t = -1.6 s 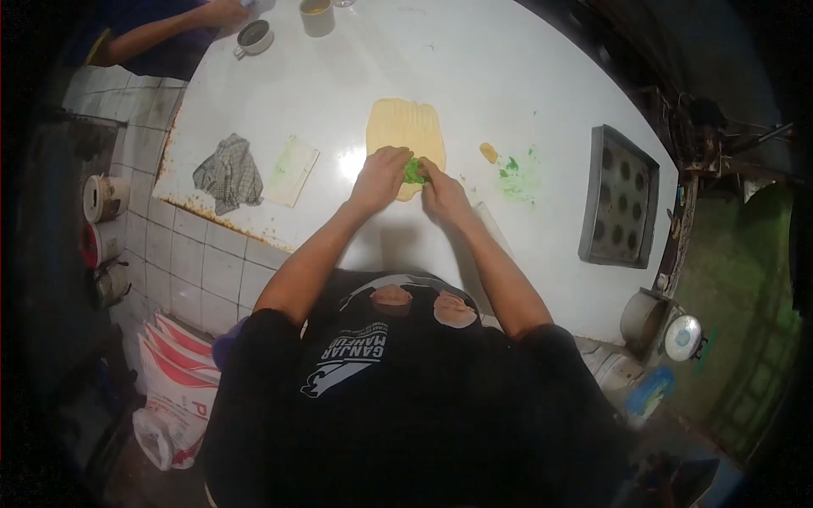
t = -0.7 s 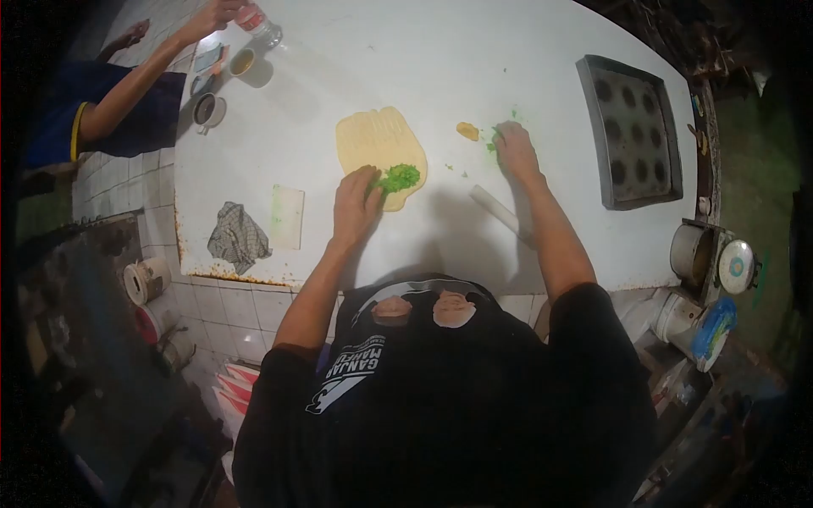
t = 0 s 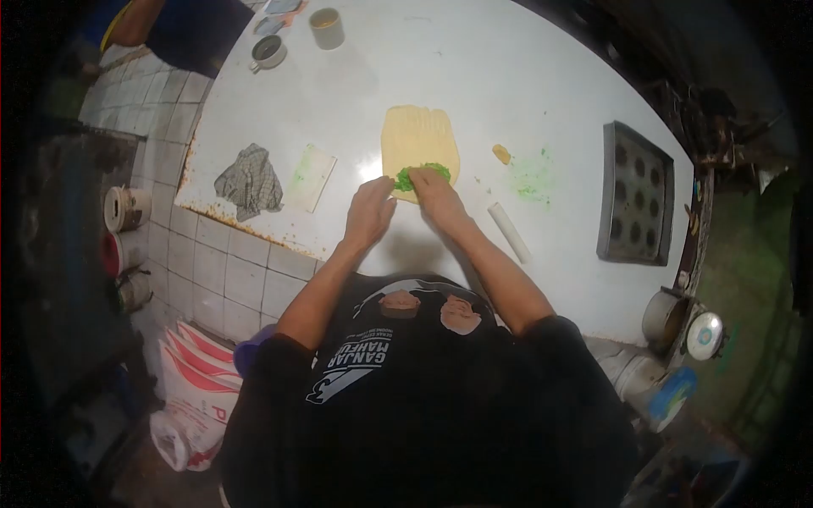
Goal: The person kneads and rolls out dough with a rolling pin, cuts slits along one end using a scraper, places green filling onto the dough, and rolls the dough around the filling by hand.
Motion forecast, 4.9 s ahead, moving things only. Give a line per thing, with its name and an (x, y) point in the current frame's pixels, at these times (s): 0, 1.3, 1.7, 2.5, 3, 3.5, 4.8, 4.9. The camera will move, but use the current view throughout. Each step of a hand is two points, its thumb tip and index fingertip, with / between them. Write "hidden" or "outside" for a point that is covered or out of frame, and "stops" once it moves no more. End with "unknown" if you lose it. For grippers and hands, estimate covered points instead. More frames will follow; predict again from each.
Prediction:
green crumbly filling: (422, 175) (416, 176) (416, 176) (431, 176) (438, 174) (438, 171) (419, 177) (422, 177)
left hand: (391, 201)/(390, 180) (403, 187)/(407, 170) (406, 188)/(410, 169) (426, 185)/(430, 166) (436, 180)/(437, 168) (430, 176)/(430, 148) (394, 206)/(396, 188) (392, 211)/(392, 192)
right hand: (425, 186)/(415, 168) (423, 182)/(421, 153) (422, 179)/(423, 152) (444, 182)/(442, 151) (446, 175)/(455, 148) (529, 159)/(529, 145) (450, 176)/(446, 170) (487, 157)/(485, 149)

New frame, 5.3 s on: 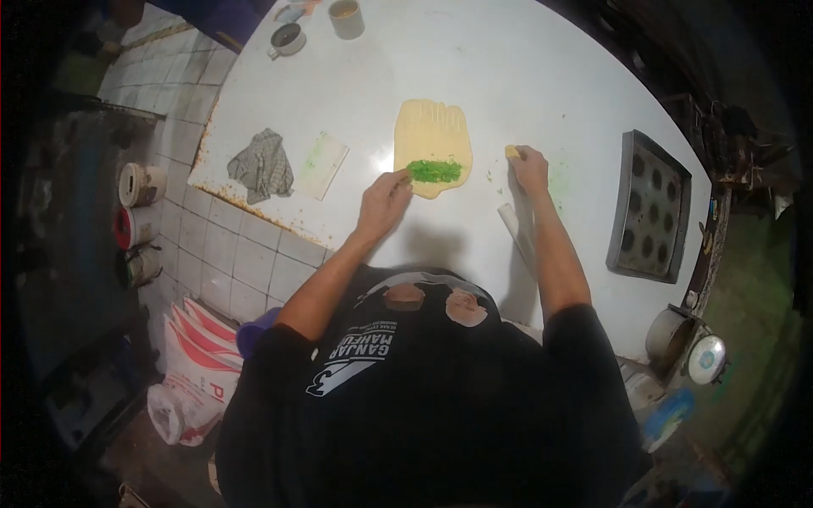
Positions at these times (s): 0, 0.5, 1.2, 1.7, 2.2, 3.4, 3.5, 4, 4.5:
small yellow banana piece: (512, 152) (442, 194) (436, 198) (437, 204) (435, 199) (439, 208) (437, 206) (436, 187) (435, 168)
left hand: (409, 191)/(406, 173) (432, 184)/(438, 191) (429, 197)/(433, 198) (431, 200)/(435, 199) (431, 202)/(432, 189) (423, 206)/(427, 204) (422, 204)/(425, 199) (421, 185)/(424, 179) (420, 168)/(415, 163)
right hand: (513, 152)/(518, 142) (441, 202)/(446, 181) (436, 203)/(437, 191) (438, 211)/(438, 191) (437, 205)/(439, 192) (449, 213)/(447, 201) (450, 210)/(448, 198) (454, 186)/(453, 178) (452, 168)/(457, 160)

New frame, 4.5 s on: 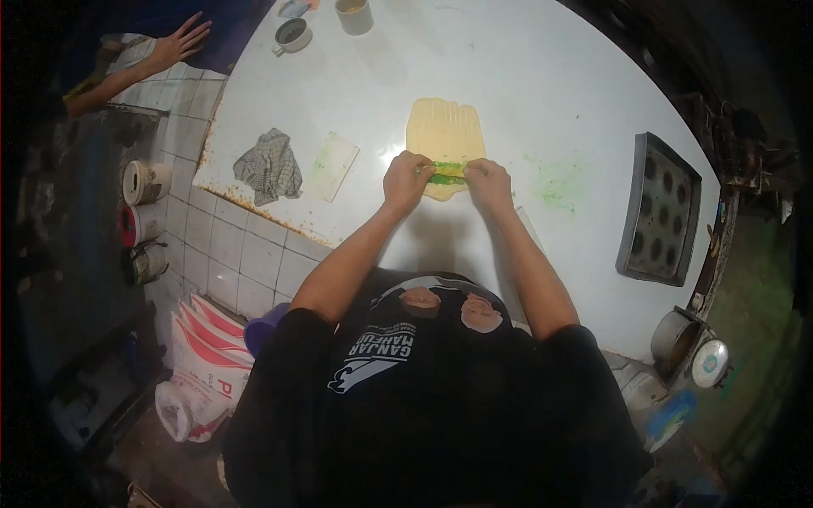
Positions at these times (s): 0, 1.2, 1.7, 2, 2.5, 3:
left hand: (432, 170)/(428, 165) (446, 195)/(442, 163) (433, 194)/(433, 168) (436, 204)/(440, 194) (444, 199)/(443, 193) (436, 201)/(436, 195)
right hand: (465, 170)/(470, 162) (462, 192)/(460, 162) (473, 189)/(471, 164) (449, 209)/(450, 188) (449, 203)/(449, 189) (460, 201)/(459, 194)

